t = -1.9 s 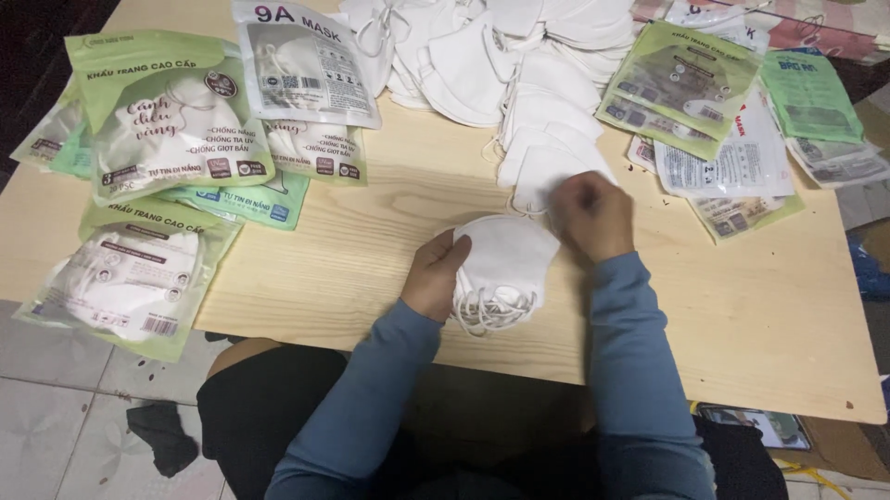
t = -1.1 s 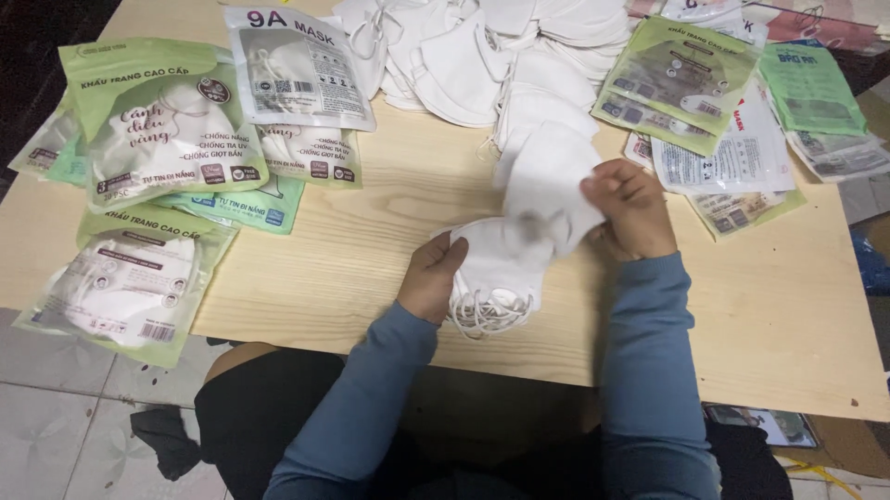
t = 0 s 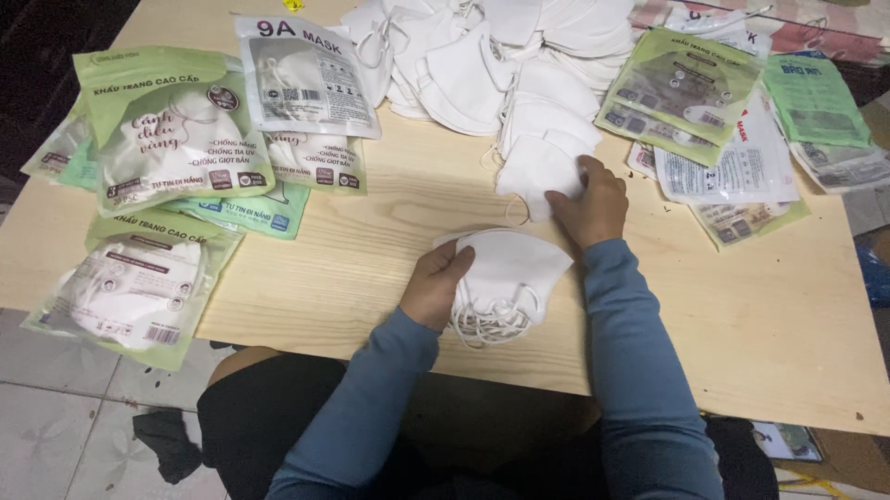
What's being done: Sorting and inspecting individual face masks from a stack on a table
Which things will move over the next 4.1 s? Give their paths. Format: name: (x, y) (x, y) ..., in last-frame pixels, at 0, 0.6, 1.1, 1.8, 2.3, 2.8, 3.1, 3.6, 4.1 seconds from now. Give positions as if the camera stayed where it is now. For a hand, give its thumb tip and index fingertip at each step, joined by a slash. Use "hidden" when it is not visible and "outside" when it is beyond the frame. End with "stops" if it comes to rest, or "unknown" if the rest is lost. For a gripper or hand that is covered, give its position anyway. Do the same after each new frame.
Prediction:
stack of white face masks: (501, 294) (500, 298) (505, 296) (506, 295) (501, 303) (495, 290) (494, 287) (542, 177) (548, 183)
white folded face mask: (537, 174) (512, 267) (514, 268) (516, 269) hidden hidden hidden hidden hidden
white folded face mask: hidden (570, 172) (570, 172) (582, 165) (515, 271) (378, 218) (394, 218) (473, 257) (502, 273)
left hand: (472, 246)/(479, 239) (462, 236)/(469, 236) (474, 248)/(479, 240) (469, 255)/(485, 241) (482, 250)/(487, 247) (316, 213)/(336, 202) (336, 221)/(350, 215) (435, 232)/(447, 220) (466, 244)/(473, 236)
right hand: (554, 194)/(583, 161) (541, 240)/(540, 229) (540, 233)/(535, 225) (612, 166)/(618, 164) (538, 250)/(539, 244) (500, 272)/(514, 220) (495, 274)/(506, 228) (557, 179)/(580, 128) (563, 183)/(572, 167)

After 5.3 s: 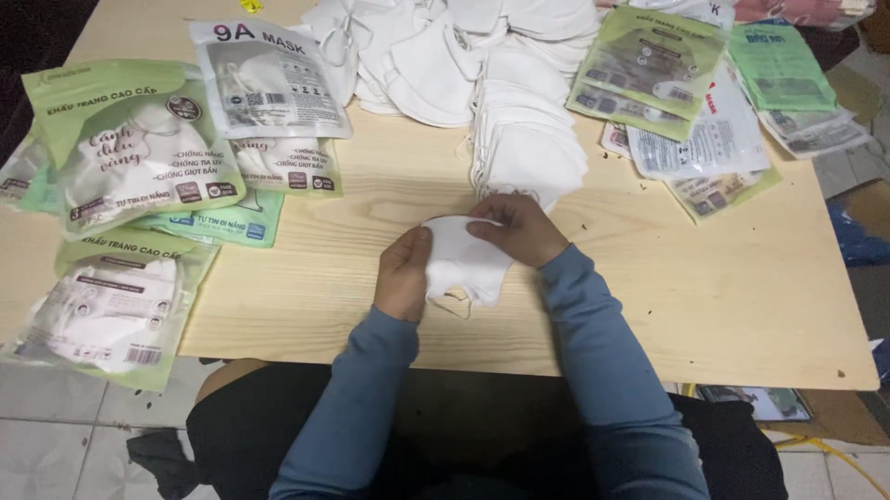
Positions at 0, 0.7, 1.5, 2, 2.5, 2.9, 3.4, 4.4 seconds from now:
white folded face mask: (535, 161) (530, 160) (474, 243) (466, 253) (468, 259) (457, 257) hidden hidden
white folded face mask: hidden hidden (530, 156) (530, 156) (531, 159) (525, 186) (466, 254) (466, 252)
right hand: (469, 230)/(471, 219) (534, 183)/(564, 145) (492, 214)/(495, 207) (529, 172)/(532, 169) (534, 186)/(566, 139) (547, 170)/(553, 162) (479, 225)/(483, 218) (553, 166)/(569, 138)

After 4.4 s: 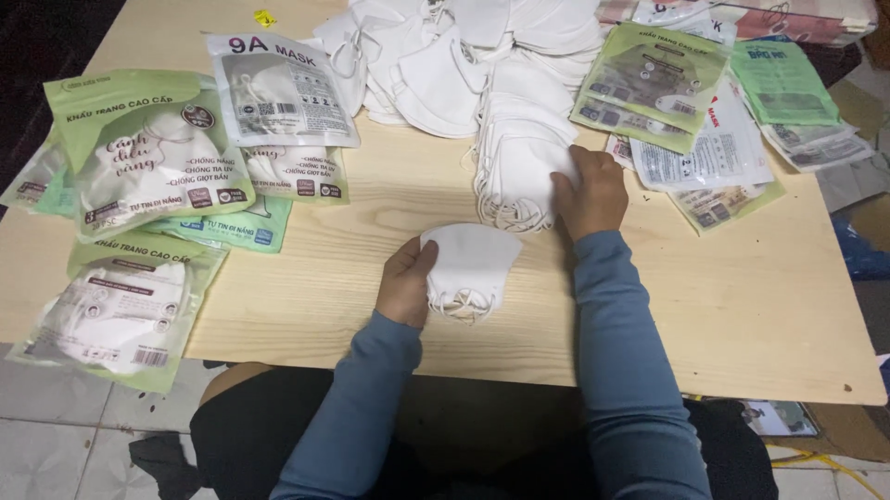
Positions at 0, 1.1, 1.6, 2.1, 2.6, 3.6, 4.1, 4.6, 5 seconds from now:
white folded face mask: (531, 169) (468, 253) (476, 262) (475, 264) (464, 266) hidden hidden hidden hidden
white folded face mask: hidden (528, 167) (528, 167) (529, 174) (515, 195) (482, 269) (474, 271) hidden hidden
white folded face mask: hidden hidden hidden hidden hidden (532, 173) (523, 194) (469, 259) (501, 222)
left hand: (434, 240)/(439, 229) (419, 234)/(431, 227) (438, 240)/(443, 229) (439, 243)/(444, 230) (432, 240)/(437, 230) (450, 260)/(433, 218) (438, 249)/(450, 241) (429, 229)/(449, 232) (429, 236)/(446, 242)
right hand: (558, 178)/(574, 151) (488, 221)/(495, 214) (529, 189)/(549, 166) (528, 204)/(574, 150) (545, 181)/(552, 175) (536, 202)/(574, 160) (551, 183)/(560, 173) (489, 229)/(491, 222) (521, 202)/(528, 194)

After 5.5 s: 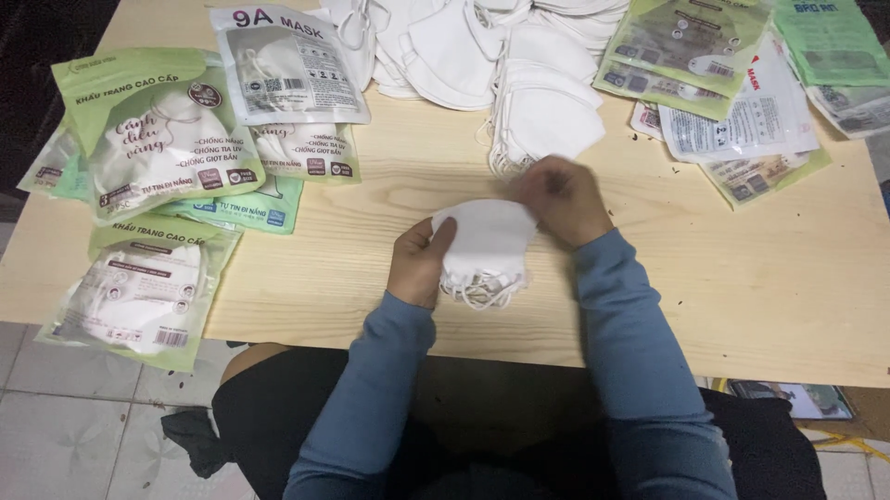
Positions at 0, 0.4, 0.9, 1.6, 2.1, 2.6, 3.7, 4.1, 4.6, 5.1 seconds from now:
white folded face mask: (552, 124) (552, 124) (546, 130) (549, 142) (486, 229) (487, 240) hidden hidden hidden hidden
white folded face mask: hidden hidden hidden hidden (551, 143) (544, 154) (484, 227) (497, 238) (495, 246) (471, 236)
white folded face mask: hidden hidden hidden hidden hidden hidden (548, 130) (545, 127) (541, 133) (526, 180)
left hand: (454, 217)/(461, 218) (463, 236)/(448, 191) (461, 236)/(462, 213) (461, 229)/(463, 214) (446, 214)/(457, 214) (452, 223)/(457, 217) (439, 214)/(449, 199) (447, 220)/(459, 207) (454, 223)/(463, 215) (437, 218)/(449, 210)
right hand: (517, 182)/(522, 181) (559, 150)/(607, 98) (580, 125)/(593, 117) (604, 128)/(605, 123) (523, 192)/(519, 189) (557, 171)/(590, 128) (505, 190)/(507, 184) (554, 149)/(595, 99) (571, 144)/(586, 124) (563, 158)/(571, 145)

